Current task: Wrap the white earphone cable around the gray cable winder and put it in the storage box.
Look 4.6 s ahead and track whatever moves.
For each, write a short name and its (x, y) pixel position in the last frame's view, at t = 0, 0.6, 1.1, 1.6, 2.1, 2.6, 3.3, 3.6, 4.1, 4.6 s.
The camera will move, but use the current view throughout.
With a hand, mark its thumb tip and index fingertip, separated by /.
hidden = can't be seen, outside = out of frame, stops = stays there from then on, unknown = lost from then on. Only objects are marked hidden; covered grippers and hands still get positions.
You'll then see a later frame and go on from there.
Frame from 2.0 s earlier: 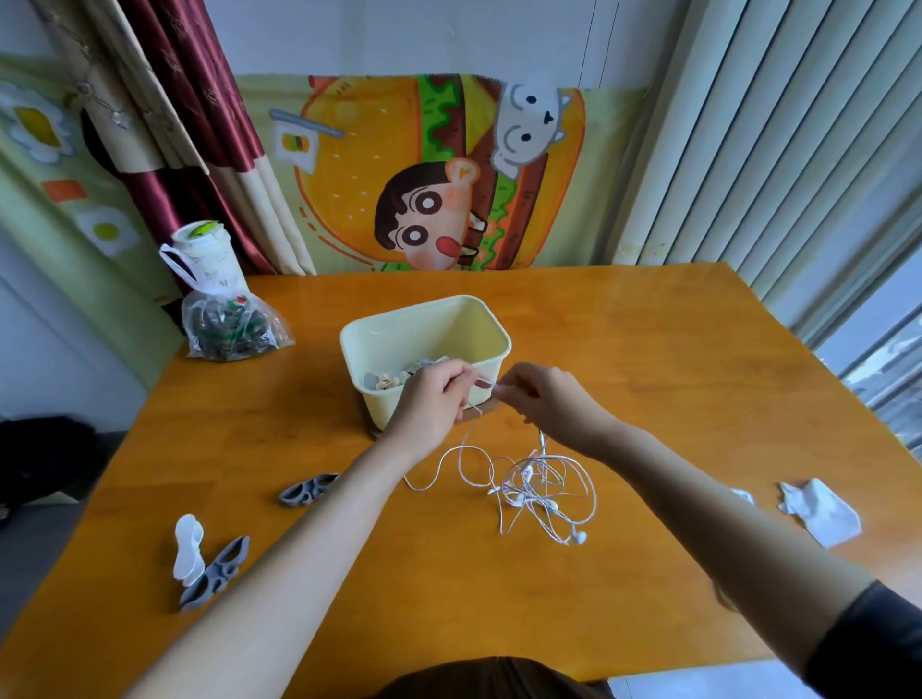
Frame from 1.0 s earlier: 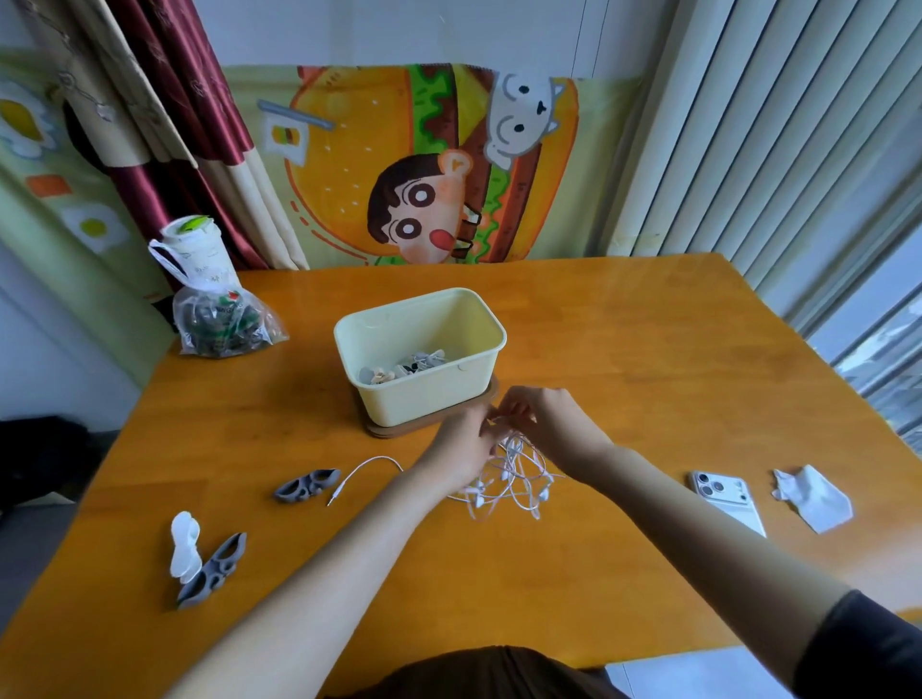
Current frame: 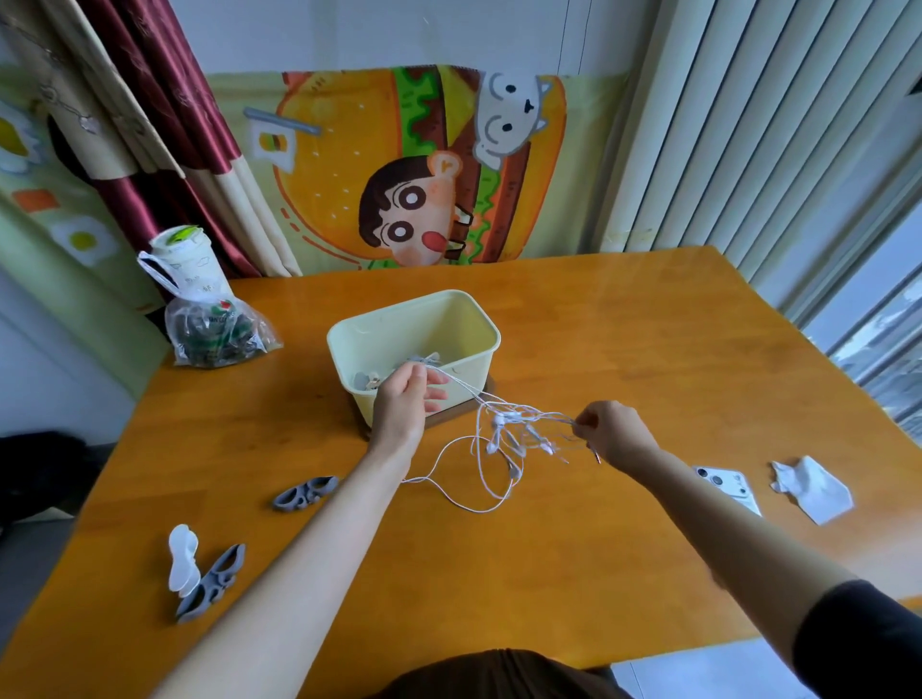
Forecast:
white wired earphones: (483, 425) (459, 438) (459, 432) (470, 433) (451, 458) (444, 435) (471, 453) (471, 448) (452, 438) (441, 436)
white wired earphones: (511, 440) (485, 477) (505, 440) (500, 433) (482, 489) (473, 503) (508, 490) (511, 496) (503, 500) (503, 500)
left hand: (413, 367)/(441, 382) (445, 349)/(471, 361) (414, 372)/(428, 384) (411, 403)/(417, 426) (454, 383)/(468, 404) (448, 347)/(463, 369) (489, 435)/(486, 428) (478, 423)/(480, 433) (460, 395)/(459, 412) (458, 389)/(461, 399)
right hand: (577, 429)/(575, 432) (470, 424)/(479, 427) (547, 401)/(532, 398) (631, 388)/(601, 373) (533, 422)/(521, 414) (467, 461)/(460, 460) (497, 435)/(495, 434) (505, 429)/(503, 433) (498, 415)/(492, 415) (503, 437)/(497, 388)

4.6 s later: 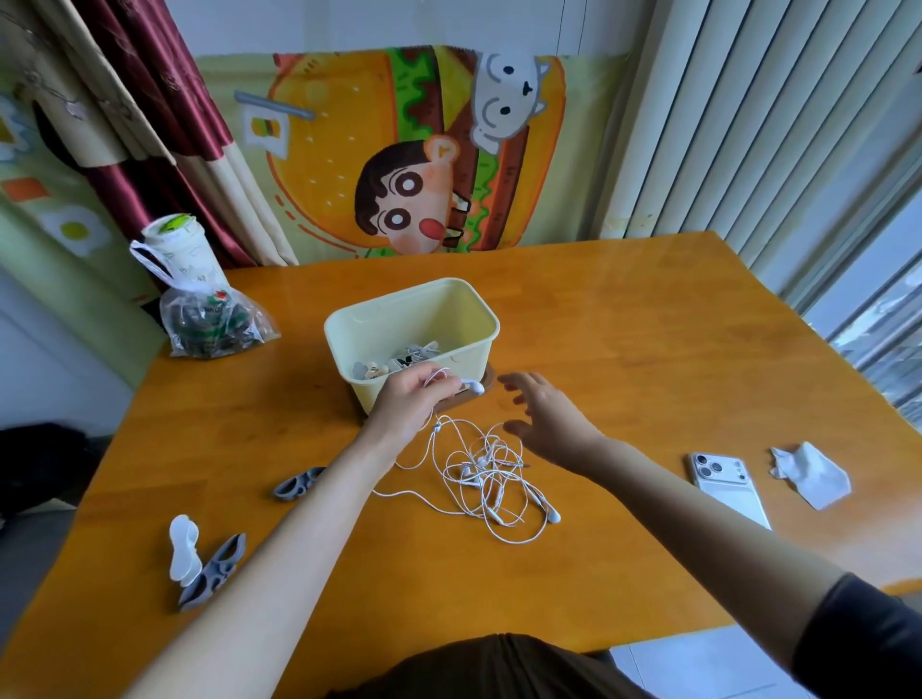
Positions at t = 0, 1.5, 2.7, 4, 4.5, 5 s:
white wired earphones: (439, 425) (442, 422) (456, 416) (436, 437) (471, 388) (466, 403)
left hand: (456, 378)/(460, 387) (425, 393)/(426, 412) (467, 391)/(465, 407) (465, 409)/(462, 402) (467, 349)/(487, 358) (439, 412)/(458, 429)
right hand: (502, 426)/(496, 376) (517, 367)/(516, 382) (465, 427)/(453, 440) (458, 410)/(459, 420) (467, 327)/(461, 350) (562, 337)/(549, 351)

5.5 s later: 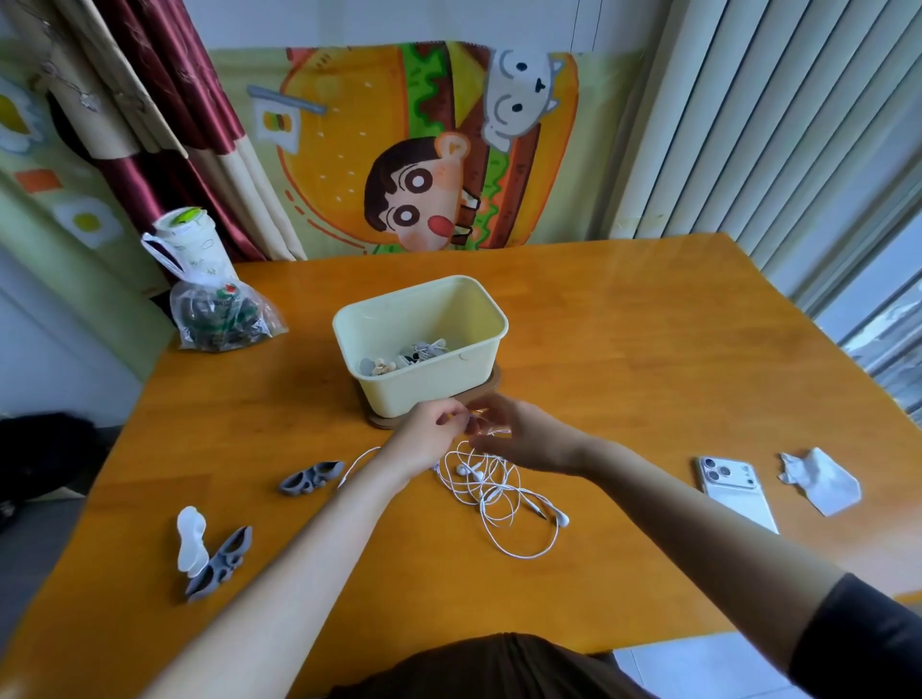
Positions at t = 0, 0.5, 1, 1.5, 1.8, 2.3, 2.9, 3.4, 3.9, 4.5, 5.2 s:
white wired earphones: (465, 432) (459, 400) (470, 418) (461, 457) (431, 395) (480, 418) (400, 397) (485, 425) (455, 393) (468, 459) (483, 456)
white wired earphones: (504, 494) (504, 494) (504, 494) (504, 494) (532, 462) (573, 433) stops
left hand: (465, 408)/(478, 422) (387, 399)/(400, 391) (494, 394)/(489, 382) (486, 406)/(489, 426) (387, 389)/(401, 411) (488, 373)/(502, 366) (379, 385)/(395, 390) (492, 364)/(506, 373) (396, 371)/(417, 382) (460, 397)/(461, 385) (448, 448)/(456, 467)
right hand: (469, 442)/(465, 408) (560, 384)/(563, 405) (484, 379)/(494, 398) (485, 402)/(488, 422) (543, 393)/(547, 412) (477, 361)/(487, 372) (593, 363)/(595, 380) (493, 363)/(503, 376) (574, 374)/(574, 394) (463, 434)/(455, 401) (495, 460)/(486, 428)

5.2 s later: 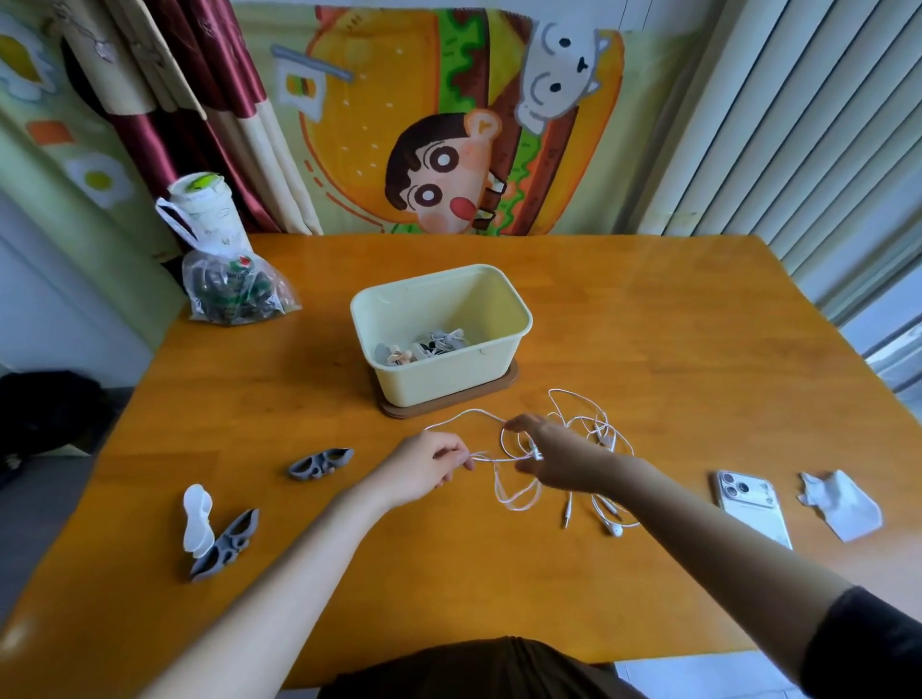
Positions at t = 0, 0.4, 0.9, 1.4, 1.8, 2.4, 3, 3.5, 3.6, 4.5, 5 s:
white wired earphones: (501, 458) (488, 472) (468, 455) (474, 464) (485, 471) (488, 464) (491, 463) (493, 461) (493, 462) (488, 461) (484, 461)
gray cable winder: (320, 464) (320, 464) (333, 460) (418, 472) (441, 454) (449, 418) (464, 403) (471, 395) (472, 394) (465, 398) (464, 396)
left hand: (466, 448)/(473, 469) (449, 432)/(446, 434) (329, 475)/(329, 449) (433, 457)/(430, 473) (457, 462)/(464, 449) (450, 413)/(461, 412) (464, 412)/(480, 398) (460, 403)/(480, 390) (454, 400)/(475, 389) (446, 390)/(468, 387) (442, 390)/(452, 389)
right hand: (513, 464)/(505, 428) (459, 443)/(456, 464) (462, 449)/(458, 470) (445, 421)/(436, 422) (458, 426)/(460, 442) (460, 412)/(469, 433) (472, 404)/(482, 428) (471, 399)/(486, 421) (472, 395)/(487, 417) (468, 393)/(483, 406) (461, 400)/(479, 410)

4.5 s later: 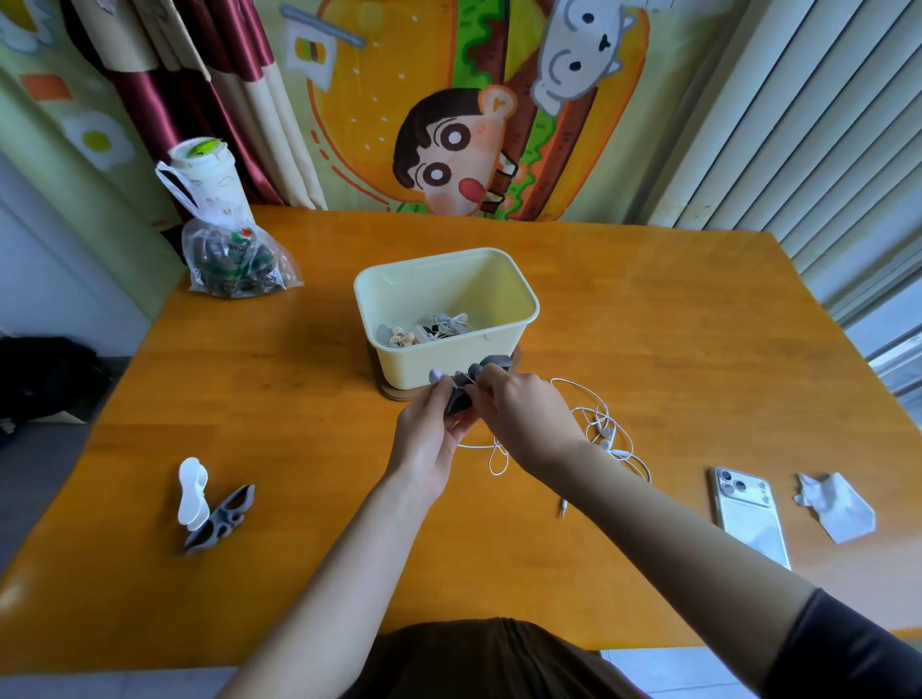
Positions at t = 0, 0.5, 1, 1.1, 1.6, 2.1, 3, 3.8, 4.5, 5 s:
white wired earphones: (490, 448) (485, 448) (492, 450) (488, 449) (495, 448) (489, 449) (488, 448) (488, 444) (492, 423) (491, 400)
gray cable winder: (473, 383) (470, 382) (469, 403) (469, 405) (474, 401) (458, 388) (472, 396) (473, 409) (477, 407) (484, 404)
left hand: (450, 375)/(472, 372) (445, 375)/(456, 374) (455, 392)/(457, 393) (456, 392)/(457, 392) (455, 394)/(460, 401) (439, 388)/(449, 381) (447, 388)/(471, 375) (475, 417)/(477, 395) (474, 406)/(479, 399) (481, 400)/(488, 393)
right hand: (472, 379)/(486, 393) (466, 386)/(482, 396) (477, 374)/(481, 381) (479, 372)/(486, 384) (494, 382)/(503, 400) (478, 396)/(475, 390) (492, 391)/(488, 408) (497, 404)/(494, 420) (492, 394)/(494, 394) (512, 365)/(508, 363)

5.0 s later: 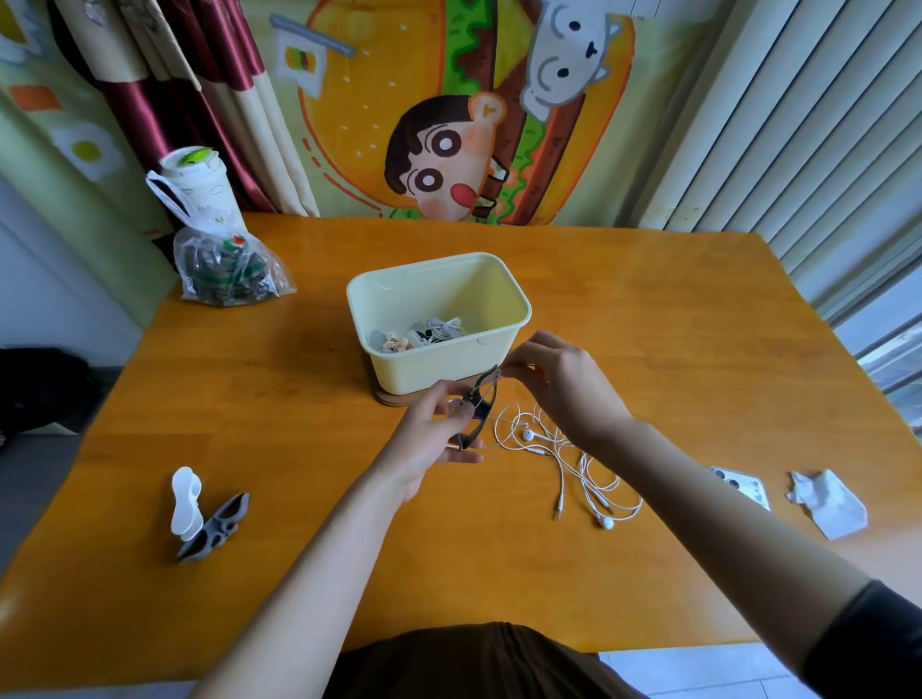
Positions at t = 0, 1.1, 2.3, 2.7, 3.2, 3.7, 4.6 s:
white wired earphones: (484, 404) (458, 408) (460, 436) (476, 444) (475, 438) (490, 456) (492, 460)
gray cable winder: (477, 408) (449, 361) (452, 369) (461, 370) (441, 364) (480, 444) (478, 372)
left hand: (474, 404)/(481, 397) (447, 360)/(458, 349) (449, 365)/(457, 362) (453, 369)/(470, 357) (433, 363)/(451, 356) (480, 434)/(489, 422) (471, 367)/(488, 357)
right hand: (504, 369)/(500, 366) (472, 408)/(473, 418) (464, 425)/(461, 433) (492, 414)/(487, 425) (502, 404)/(495, 418) (518, 400)/(516, 412) (500, 411)/(495, 429)

